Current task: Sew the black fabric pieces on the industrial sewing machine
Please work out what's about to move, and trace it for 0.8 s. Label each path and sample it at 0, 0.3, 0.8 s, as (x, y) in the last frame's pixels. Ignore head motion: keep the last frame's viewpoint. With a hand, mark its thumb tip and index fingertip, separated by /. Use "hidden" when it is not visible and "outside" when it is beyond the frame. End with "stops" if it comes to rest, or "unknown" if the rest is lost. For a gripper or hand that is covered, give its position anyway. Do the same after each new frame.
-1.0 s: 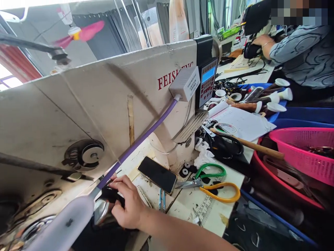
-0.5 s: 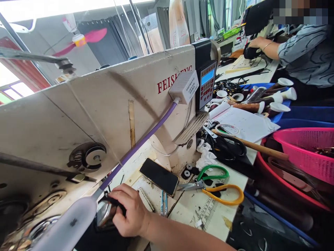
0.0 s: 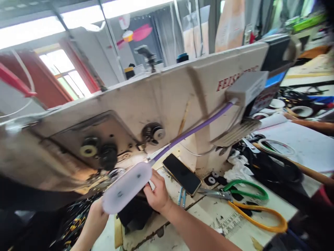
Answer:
black fabric pouch: (135, 213) (130, 210) (113, 221)
left hand: (116, 202)/(116, 203) (92, 219)/(105, 206) (112, 201)/(115, 196)
right hand: (147, 185)/(139, 178) (146, 183)/(142, 185) (122, 201)/(117, 203)

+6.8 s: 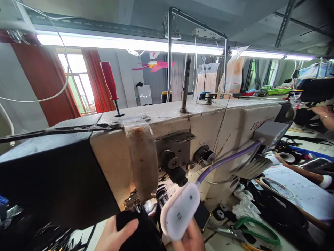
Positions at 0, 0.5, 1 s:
black fabric pouch: (142, 232) (140, 239) (137, 247)

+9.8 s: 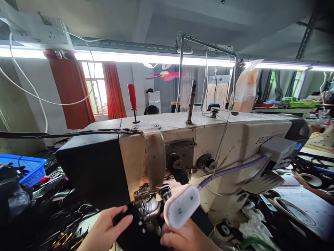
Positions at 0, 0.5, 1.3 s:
black fabric pouch: (139, 232) (142, 238) (141, 231)
left hand: (130, 210)/(130, 209) (140, 212)/(140, 218) unknown
right hand: (167, 235)/(162, 240) (162, 234)/(156, 238) (153, 233)/(147, 225)

